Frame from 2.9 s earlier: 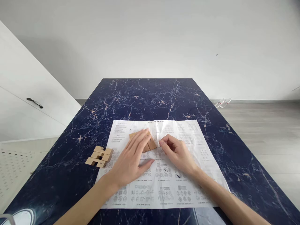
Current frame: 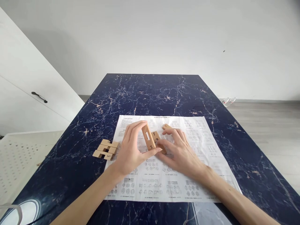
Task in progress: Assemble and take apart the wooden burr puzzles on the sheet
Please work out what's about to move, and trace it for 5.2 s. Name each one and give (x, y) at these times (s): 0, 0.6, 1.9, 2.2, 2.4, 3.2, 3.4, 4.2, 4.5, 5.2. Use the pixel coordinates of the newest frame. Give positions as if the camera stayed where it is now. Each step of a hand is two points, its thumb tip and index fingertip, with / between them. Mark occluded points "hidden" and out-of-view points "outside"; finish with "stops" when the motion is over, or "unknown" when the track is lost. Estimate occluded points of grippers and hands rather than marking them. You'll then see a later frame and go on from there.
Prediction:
flat brown notched wooden piece marked 1: (158, 141) (160, 143) (164, 143) (157, 143) (157, 144) (156, 145) (155, 145) (154, 145) (153, 145) (183, 115)
flat brown slotted wooden piece marked 2: (149, 137) (151, 141) (152, 140) (157, 143) (159, 145) (160, 148) (160, 147) (160, 149) (160, 148) (186, 120)
left hand: (160, 148)/(149, 123) (163, 154)/(153, 126) (160, 156)/(153, 127) (165, 156)/(155, 131) (169, 160)/(158, 133) (170, 165)/(159, 135) (170, 163)/(158, 134) (173, 165)/(159, 135) (173, 166)/(159, 135) (164, 154)/(165, 143)
right hand: (158, 152)/(158, 148) (161, 147)/(158, 143) (168, 147)/(163, 140) (165, 148)/(161, 142) (163, 150)/(162, 145) (161, 156)/(162, 148) (163, 150)/(161, 147) (163, 147)/(159, 148) (163, 147)/(160, 148) (191, 121)/(188, 122)

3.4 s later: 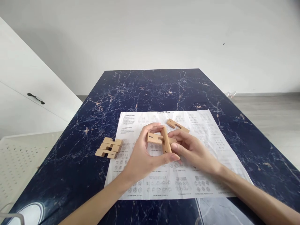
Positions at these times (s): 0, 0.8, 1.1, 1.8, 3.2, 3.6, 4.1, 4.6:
flat brown notched wooden piece marked 1: (160, 139) (159, 140) (158, 140) (189, 106) (173, 117) (170, 120) (168, 121) (167, 122)
flat brown slotted wooden piece marked 2: (166, 141) (166, 143) (166, 142) (192, 112) (179, 119) (175, 122) (173, 124) (173, 126)
left hand: (179, 157)/(163, 127) (182, 159)/(164, 128) (181, 160)/(164, 129) (170, 148)/(170, 137) (171, 132)/(173, 142) (169, 132)/(172, 132) (169, 132)/(171, 131) (169, 134)/(168, 131)
right hand: (169, 144)/(166, 141) (170, 141)/(165, 142) (169, 141)/(166, 143) (198, 112)/(194, 114) (183, 125)/(179, 124) (179, 128)/(175, 128) (178, 129)/(175, 129) (178, 129)/(174, 131)

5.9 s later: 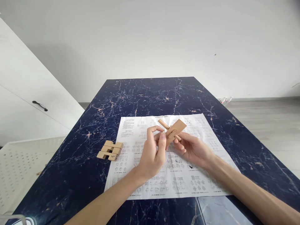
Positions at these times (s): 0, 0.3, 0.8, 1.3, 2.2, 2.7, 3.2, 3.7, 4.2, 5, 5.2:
flat brown wooden piece with side notch: (174, 131) (173, 131) (170, 129) (169, 127) (204, 109) (202, 117) (207, 113) stops
flat brown notched wooden piece marked 1: (167, 127) (166, 128) (167, 128) (167, 128) (207, 106) (204, 113) (207, 114) stops
flat brown slotted wooden piece marked 2: (171, 137) (170, 137) (167, 132) (164, 131) (205, 113) (206, 114) stops
pale notched wooden bar: (114, 144) (114, 144) (114, 144) (114, 144) (114, 144) (114, 146) (121, 146) (161, 139) (159, 139) stops
pale notched wooden bar: (111, 149) (111, 149) (111, 149) (111, 149) (111, 149) (112, 151) (120, 152) (162, 144) (159, 144) stops
pale notched wooden bar with number mark: (107, 156) (107, 156) (107, 156) (107, 156) (107, 156) (110, 157) (116, 160) (158, 150) (155, 150) stops
left hand: (166, 135)/(166, 134) (165, 133)/(161, 133) (162, 130)/(159, 133) (158, 128)/(158, 131) (165, 136)/(165, 137) (123, 160)/(118, 136) (131, 159)/(122, 149) (173, 151)/(162, 141) (170, 151)/(160, 141) (168, 150)/(159, 140) (168, 149)/(158, 139)
right hand: (177, 132)/(178, 139) (175, 132)/(177, 141) (174, 132)/(173, 138) (173, 132)/(174, 138) (210, 107)/(216, 112) (207, 111)/(211, 115) (170, 143)/(172, 145) (172, 140)/(173, 143) (171, 139)/(172, 142) (170, 138)/(171, 140) (170, 137)/(171, 140)

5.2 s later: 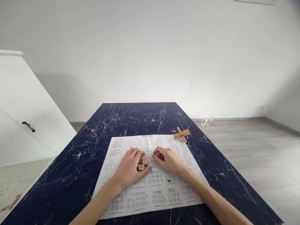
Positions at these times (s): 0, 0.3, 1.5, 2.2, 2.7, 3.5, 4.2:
pale notched wooden bar: (144, 157) (144, 156) (145, 155) (144, 157) (146, 158) (145, 158) (138, 160)
left hand: (151, 166)/(145, 158) (152, 166)/(145, 157) (152, 165)/(146, 157) (152, 167)/(146, 159) (153, 167)/(147, 159) (154, 169)/(146, 160) (141, 177)/(138, 161)

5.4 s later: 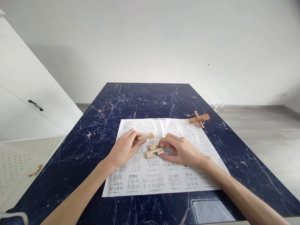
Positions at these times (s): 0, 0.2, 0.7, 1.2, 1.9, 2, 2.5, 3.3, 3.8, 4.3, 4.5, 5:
pale notched wooden bar: (146, 137) (145, 131) (143, 131) (145, 133) stops
pale notched wooden bar: (157, 146) (157, 146) (158, 146) (154, 147) (157, 147) (158, 148) (149, 141) (158, 150) (160, 153) (160, 153) (160, 154) (158, 158)
pale notched wooden bar with number mark: (155, 153) (155, 153) (155, 153) (155, 153) (168, 138) (168, 138) (164, 135) (158, 149) (160, 153) (159, 154) (158, 151) (156, 152)
left hand: (146, 140)/(141, 143) (143, 134)/(141, 146) (142, 135)/(140, 145) (149, 143)/(149, 139) (156, 150)/(155, 148) (158, 148)/(156, 148) (154, 140)/(154, 138) (167, 159)/(163, 145) (169, 165)/(163, 144) (169, 163)/(164, 145) (159, 147)/(164, 145) (156, 149)/(162, 150)
right hand: (162, 154)/(161, 146) (160, 156)/(161, 143) (163, 156)/(160, 143) (160, 154)/(156, 149) (171, 141)/(168, 137) (171, 140)/(168, 139) (170, 135)/(166, 136) (163, 148)/(162, 146) (164, 144)/(163, 145) (164, 143)/(164, 145) (164, 145)/(163, 145) (162, 151)/(162, 148)

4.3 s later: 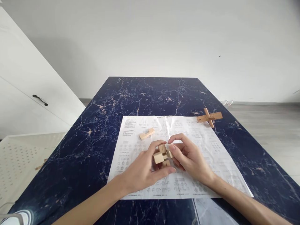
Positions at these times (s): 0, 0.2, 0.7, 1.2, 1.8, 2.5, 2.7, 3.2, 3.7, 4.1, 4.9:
pale notched wooden bar: (147, 134) (147, 134) (147, 134) (147, 134) (147, 134) (147, 134) (142, 136) (165, 152) (154, 176) (149, 178) (158, 159)
pale notched wooden bar: (165, 155) (165, 157) (162, 161) (163, 155) (162, 158) (136, 132) (131, 131) (135, 151) (134, 160) (144, 162) (154, 151)
pale notched wooden bar with number mark: (163, 156) (162, 153) (160, 155) (162, 147) (161, 150) (140, 128) (134, 127) (135, 146) (133, 157) (140, 160) (152, 145)
left hand: (175, 168)/(168, 146) (163, 149)/(169, 146) (161, 152)/(167, 152) (163, 149)/(164, 156) (164, 152)/(163, 156) (132, 124)/(140, 138) (127, 123)/(132, 137) (133, 147)/(142, 147) (145, 179)/(145, 151) (153, 182)/(147, 155) (163, 167)/(154, 145)
right hand: (170, 145)/(169, 146) (169, 147)/(168, 147) (168, 154)/(166, 150) (172, 144)/(169, 145) (171, 149)/(169, 149) (158, 139)/(153, 132) (147, 136)/(144, 135) (163, 149)/(160, 146) (154, 182)/(155, 150) (154, 180)/(157, 157) (165, 157)/(150, 150)

